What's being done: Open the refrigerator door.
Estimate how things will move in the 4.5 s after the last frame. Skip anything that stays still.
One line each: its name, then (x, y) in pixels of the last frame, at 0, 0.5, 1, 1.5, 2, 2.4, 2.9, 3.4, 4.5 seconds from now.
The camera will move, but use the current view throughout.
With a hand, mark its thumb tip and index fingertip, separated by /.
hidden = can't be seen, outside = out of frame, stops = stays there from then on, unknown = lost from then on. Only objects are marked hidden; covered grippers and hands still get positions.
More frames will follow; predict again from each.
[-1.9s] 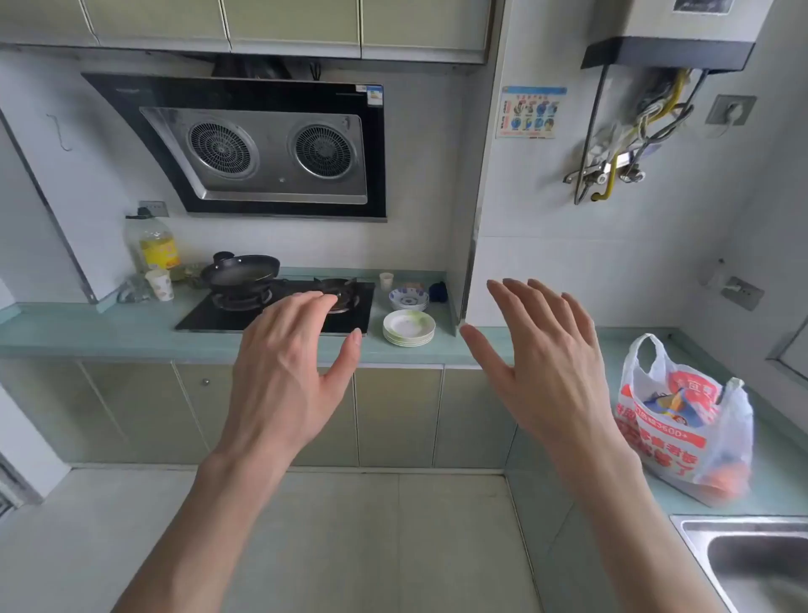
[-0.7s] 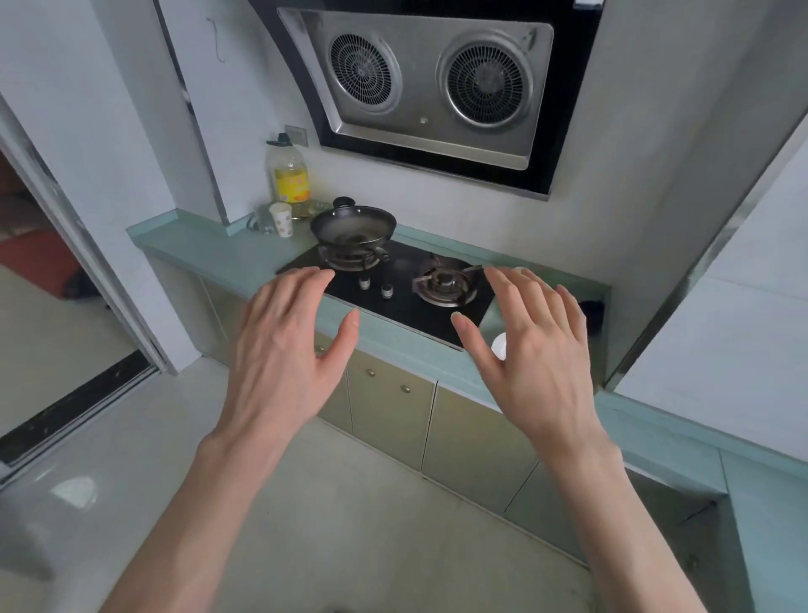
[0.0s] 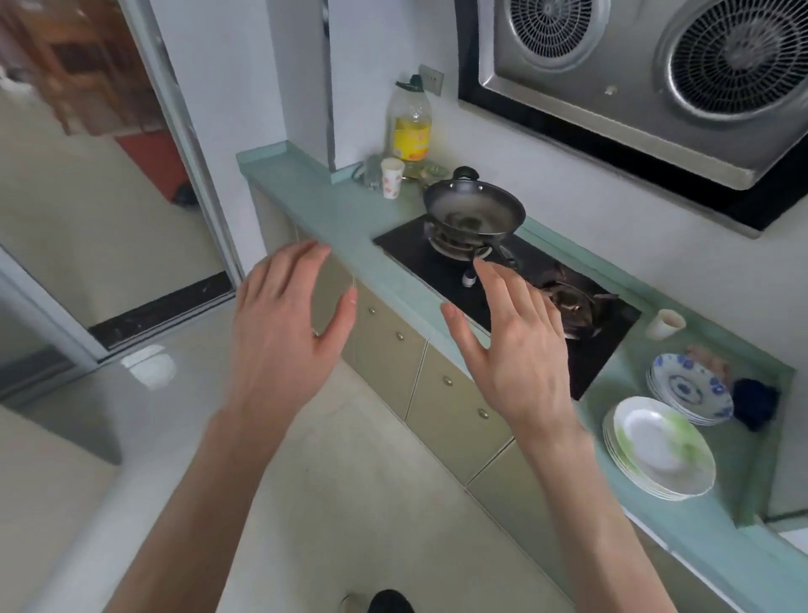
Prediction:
left hand: (342, 288)/(322, 250) (203, 268)/(174, 242) (45, 241)/outside outside outside unknown
right hand: (453, 304)/(485, 266) (303, 237)/(327, 205) (130, 200)/(134, 165) outside outside outside unknown

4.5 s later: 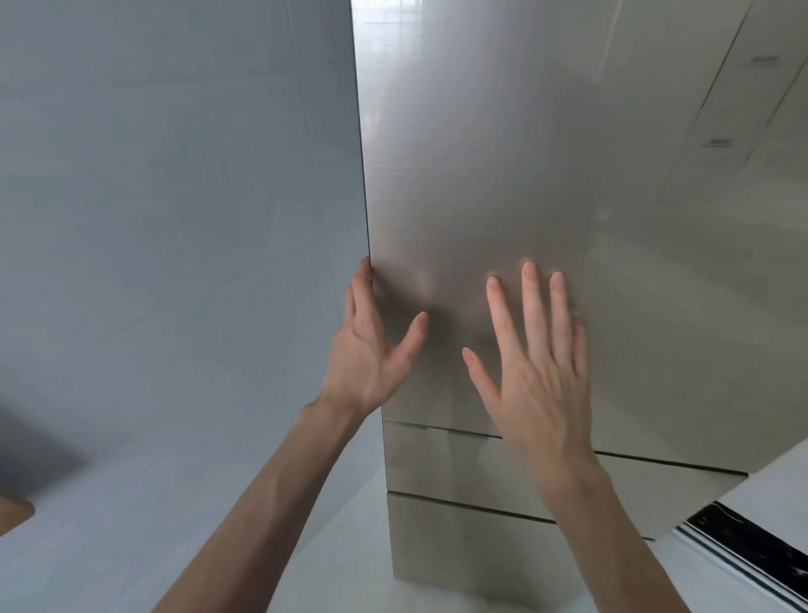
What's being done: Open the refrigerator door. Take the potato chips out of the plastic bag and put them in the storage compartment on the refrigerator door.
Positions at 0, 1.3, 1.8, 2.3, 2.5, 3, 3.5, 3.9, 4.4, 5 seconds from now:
silver upper refrigerator door: (581, 227) (707, 451) hidden hidden hidden hidden hidden hidden hidden hidden
left hand: (424, 316)/(372, 261) outside outside outside outside outside outside outside unknown
right hand: (477, 347)/(509, 282) outside outside outside unknown

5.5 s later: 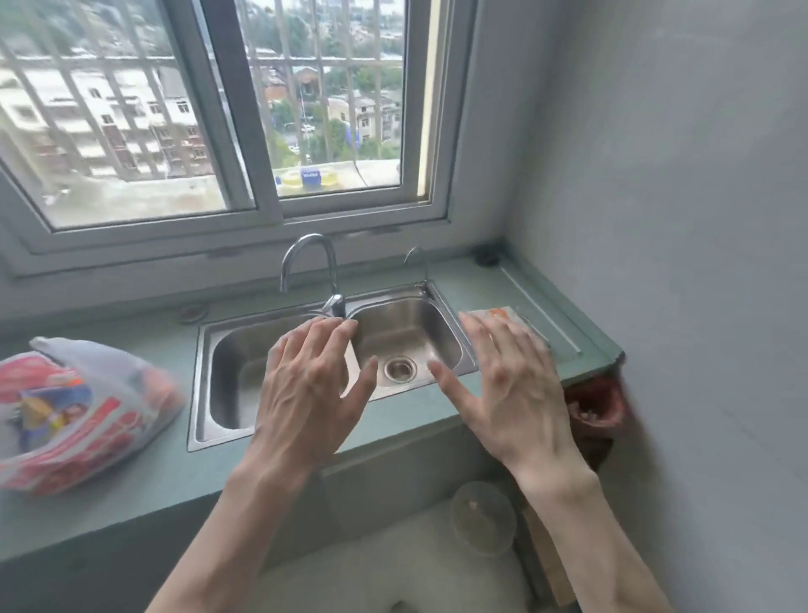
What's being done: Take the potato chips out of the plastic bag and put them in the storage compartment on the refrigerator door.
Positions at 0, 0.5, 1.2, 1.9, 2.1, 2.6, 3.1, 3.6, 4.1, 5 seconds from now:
blue Lay's potato chip bag: (50, 415) (50, 415) (50, 415) (50, 415) (50, 415) (47, 403) (49, 412) (32, 402) outside outside
left hand: (369, 361)/(353, 330) (247, 312)/(215, 296) outside outside outside (38, 413)/(11, 375) (50, 421)/(8, 382) (28, 402)/(8, 379) outside outside
right hand: (435, 360)/(467, 319) (306, 289)/(319, 253) (51, 356)/(61, 307) outside outside (63, 409)/(62, 371) (60, 421)/(45, 383) (51, 412)/(40, 376) outside/(7, 333) (4, 339)/(25, 317)

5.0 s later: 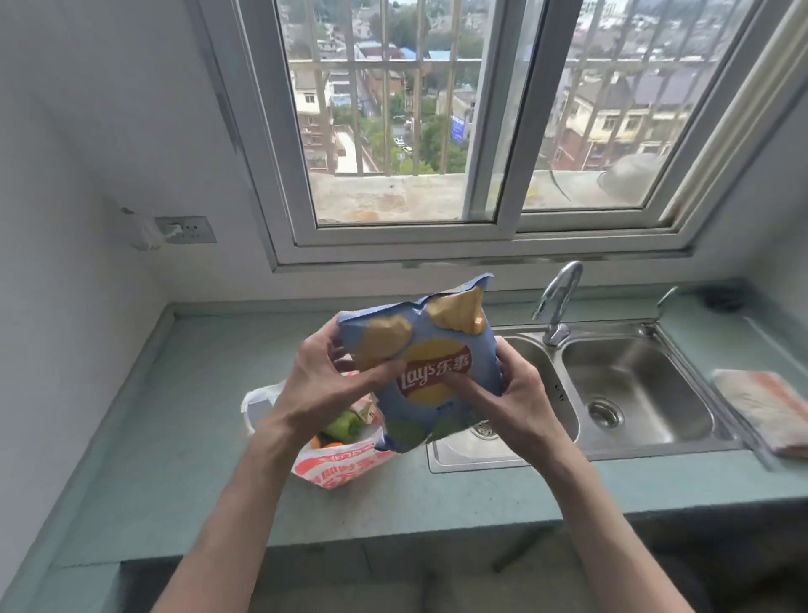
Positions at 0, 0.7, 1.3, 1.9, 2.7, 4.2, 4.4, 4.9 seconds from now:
blue Lay's potato chip bag: (423, 367) (726, 485) outside hidden hidden hidden hidden hidden
left hand: (402, 367)/(386, 327) (709, 496)/(715, 447) outside unknown
right hand: (449, 377)/(455, 353) (793, 521)/outside unknown

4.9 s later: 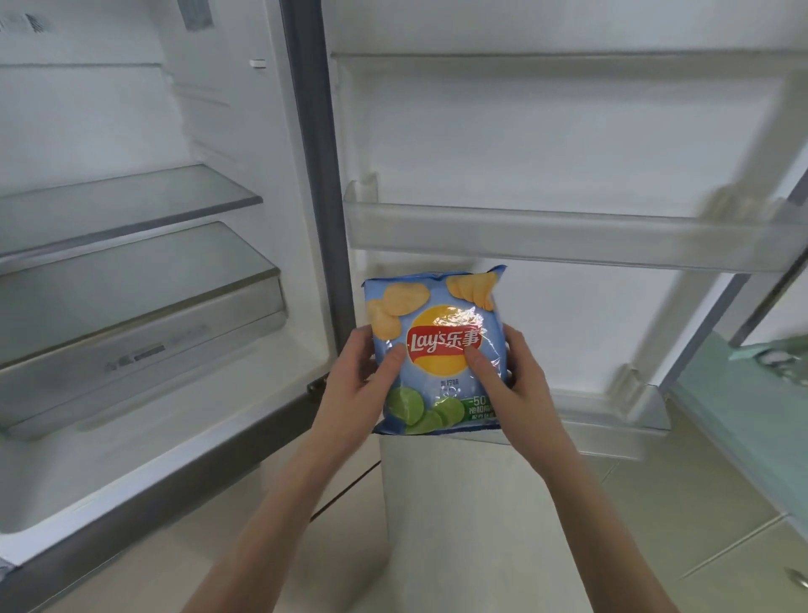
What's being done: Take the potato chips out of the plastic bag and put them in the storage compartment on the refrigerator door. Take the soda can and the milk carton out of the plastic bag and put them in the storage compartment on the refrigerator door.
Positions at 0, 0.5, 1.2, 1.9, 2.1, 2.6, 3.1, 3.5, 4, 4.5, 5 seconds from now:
blue Lay's potato chip bag: (437, 351) (452, 338) (444, 360) (438, 353) (438, 353) (438, 353) (438, 353) (438, 353) hidden hidden hidden
left hand: (399, 347)/(397, 331) (416, 325)/(410, 306) (424, 346)/(400, 317) (410, 395)/(391, 351) (408, 419)/(388, 371) (455, 459)/(443, 405) (633, 612)/(617, 530) outside unknown
right hand: (473, 349)/(480, 324) (472, 334)/(485, 312) (452, 358)/(485, 331) (470, 390)/(493, 337) (473, 419)/(494, 365) (536, 476)/(582, 427) outside unknown

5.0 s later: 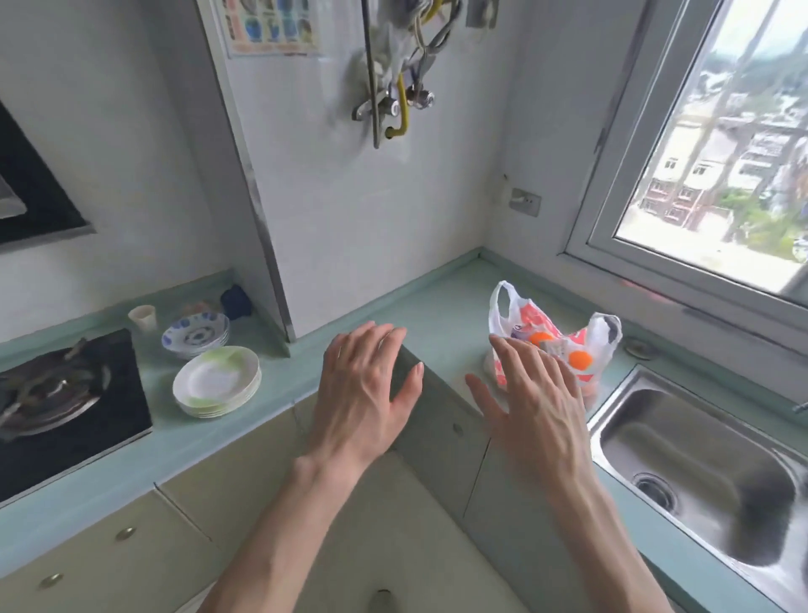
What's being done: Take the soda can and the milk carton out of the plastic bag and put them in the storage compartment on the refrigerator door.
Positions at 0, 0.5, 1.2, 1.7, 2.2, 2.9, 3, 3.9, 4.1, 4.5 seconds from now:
white plastic bag with red print: (550, 354) (550, 354) (550, 354) (550, 354) (543, 355) (541, 352) (540, 352) (533, 380) stops
left hand: (413, 363)/(397, 334) (479, 286)/(471, 272) (542, 300)/(542, 290) (547, 313)/(545, 313) (545, 320)/(547, 317) (521, 311)/(520, 284) (520, 308)/(517, 280) (526, 330)/(530, 313) (525, 331)/(532, 314) (521, 325)/(529, 319)
right hand: (477, 374)/(499, 343) (520, 302)/(539, 287) (562, 305)/(579, 299) (552, 328)/(556, 329) (557, 323)/(564, 316) (567, 318)/(587, 297) (567, 315)/(587, 295) (545, 338)/(562, 333) (548, 339)/(562, 335) (554, 350)/(569, 344)

